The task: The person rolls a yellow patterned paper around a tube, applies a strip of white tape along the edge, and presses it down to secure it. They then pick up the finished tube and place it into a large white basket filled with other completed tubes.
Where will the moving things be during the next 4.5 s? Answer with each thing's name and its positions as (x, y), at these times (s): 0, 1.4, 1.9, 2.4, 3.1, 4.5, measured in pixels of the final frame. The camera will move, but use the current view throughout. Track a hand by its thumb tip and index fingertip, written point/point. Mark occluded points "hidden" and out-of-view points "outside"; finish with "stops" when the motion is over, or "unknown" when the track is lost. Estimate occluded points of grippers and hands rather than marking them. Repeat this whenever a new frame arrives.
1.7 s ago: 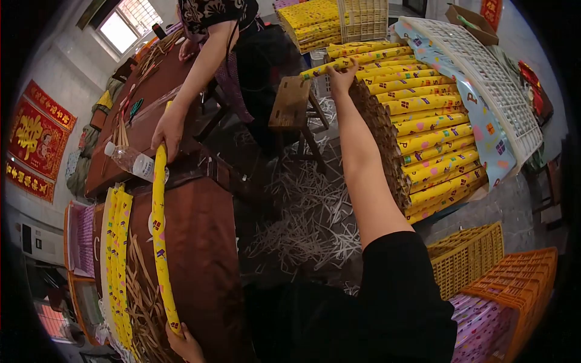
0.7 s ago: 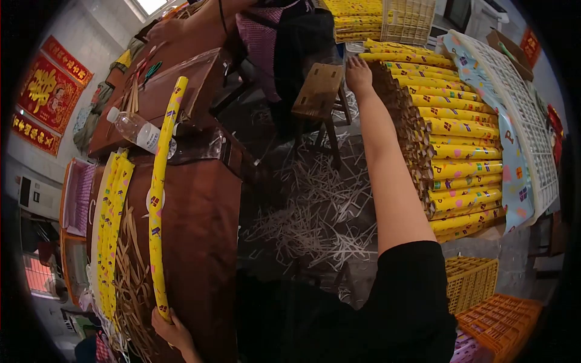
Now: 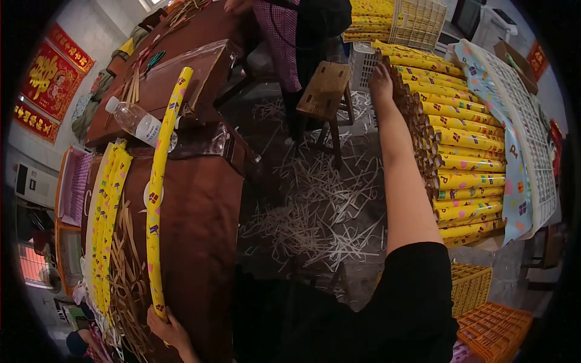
yellow patterned paper-wrapped tube: (154, 189) (153, 328) (190, 312) (190, 354) (192, 355) outside
left hand: (163, 311)/(151, 307) outside outside outside outside outside
right hand: (373, 89)/(370, 76) (151, 292)/(133, 292) (168, 251)/(156, 255) (186, 274)/(164, 271) (176, 267)/(164, 251) outside

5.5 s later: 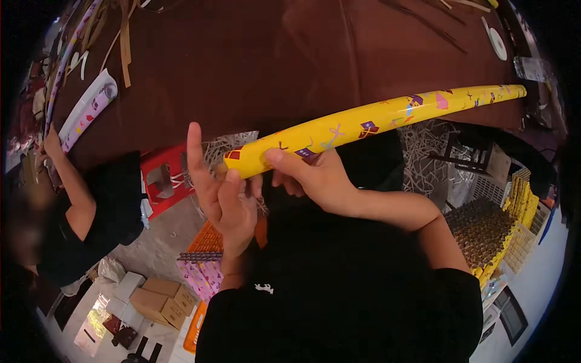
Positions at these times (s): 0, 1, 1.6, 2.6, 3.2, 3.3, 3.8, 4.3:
yellow patterned paper-wrapped tube: (399, 111) (393, 114) (402, 112) (400, 106) (398, 104) (402, 102) (402, 99) (400, 96)
left hand: (229, 169)/(191, 127) (216, 185)/(175, 141) (217, 172)/(182, 146) (194, 172)/(161, 150) (190, 171)/(169, 140) (195, 168)/(170, 135) (179, 164)/(153, 133) (161, 164)/(139, 140)
right hand: (272, 149)/(271, 163) (319, 165)/(308, 177) (314, 136)/(292, 164) (352, 127)/(335, 127) (357, 121)/(331, 125) (370, 108)/(345, 108) (391, 97)/(374, 96) (407, 92)/(383, 100)

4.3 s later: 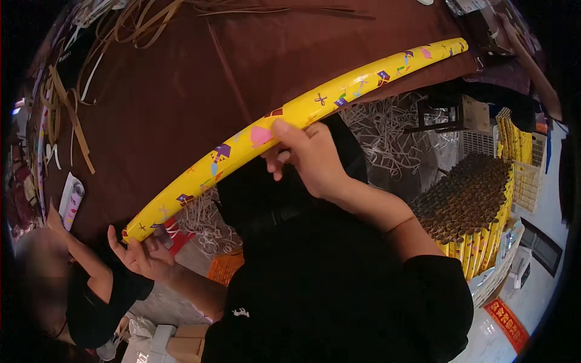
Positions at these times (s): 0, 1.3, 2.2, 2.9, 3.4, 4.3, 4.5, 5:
yellow patterned paper-wrapped tube: (295, 113) (256, 148) (264, 147) (246, 196) (252, 191) (247, 179) (246, 177) (241, 179)
left hand: (129, 241)/(110, 226) (175, 218)/(155, 193) (156, 244)/(138, 210) (222, 249)/(178, 228) (223, 251)/(180, 227) (194, 238)/(159, 205) (191, 243)/(157, 203) (167, 251)/(138, 198)
right hand: (279, 117)/(264, 133) (238, 152)/(231, 138) (344, 93)/(291, 112) (257, 206)/(245, 169) (258, 204)/(254, 167) (281, 161)/(260, 154) (271, 169)/(260, 159) (292, 158)/(268, 139)

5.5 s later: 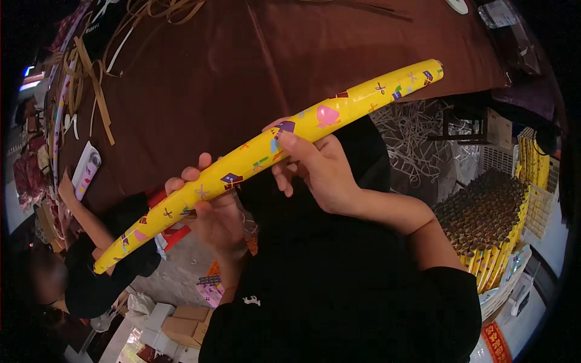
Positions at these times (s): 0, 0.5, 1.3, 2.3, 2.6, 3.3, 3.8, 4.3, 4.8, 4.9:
yellow patterned paper-wrapped tube: (245, 162) (237, 156) (251, 146) (265, 138) (243, 145) (230, 149) (246, 142) (245, 140) (241, 144) (241, 144)
left hand: (194, 215)/(180, 180) (181, 207)/(165, 175) (174, 203)/(164, 171) (177, 197)/(165, 172) (177, 198)/(163, 173) (177, 195)/(166, 170) stops
right hand: (280, 140)/(263, 131) (318, 170)/(314, 154) (361, 105)/(380, 76) (347, 106)/(387, 64) (325, 112)/(360, 68) (297, 116)/(335, 68) (335, 110)/(357, 74) (331, 110)/(361, 71) (339, 114)/(371, 80) (340, 110)/(372, 78)

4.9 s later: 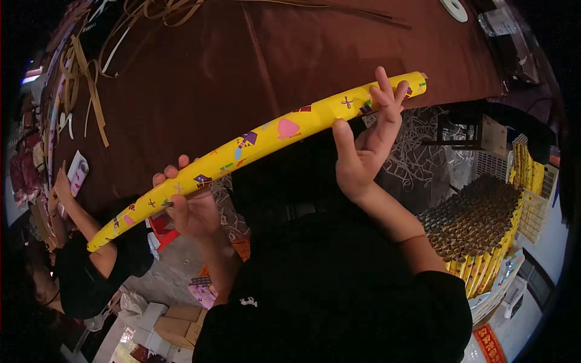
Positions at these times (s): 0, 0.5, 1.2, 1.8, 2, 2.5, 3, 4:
yellow patterned paper-wrapped tube: (231, 155) (243, 150) (267, 144) (279, 145) (276, 144) (279, 145) (273, 144) (286, 142)
right hand: (334, 121)/(368, 89) (375, 102)/(408, 77) (418, 94)/(448, 83) (418, 106)/(448, 90) (415, 114)/(448, 99) (409, 119)/(445, 88) (386, 113)/(441, 85) (421, 106)/(442, 85)

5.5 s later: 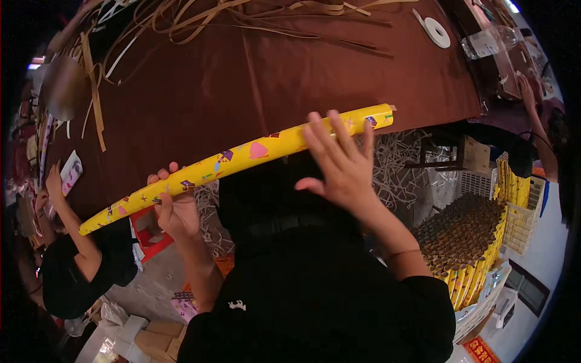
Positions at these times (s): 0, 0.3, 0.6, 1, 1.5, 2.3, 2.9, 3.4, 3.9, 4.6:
yellow patterned paper-wrapped tube: (222, 164) (193, 176) (146, 175) (236, 17) (492, 232) (468, 249) (447, 263) (443, 261) (439, 266) (437, 284)
left hand: (161, 196)/(153, 177) (166, 194)/(154, 178) (140, 202)/(138, 152) (266, 81)/(268, 16) (395, 239)/(435, 204) (412, 182)/(418, 168) (426, 170)/(429, 160) (422, 147)/(427, 134) (431, 126)/(436, 114) (434, 214)/(451, 191)
right hand: (297, 181)/(310, 125) (389, 143)/(429, 106) (341, 155)/(332, 121) (356, 206)/(367, 194) (450, 220)/(445, 215) (443, 207)/(441, 201) (443, 215)/(437, 207) (440, 217)/(432, 200) (448, 232)/(441, 210) (440, 251)/(436, 239)

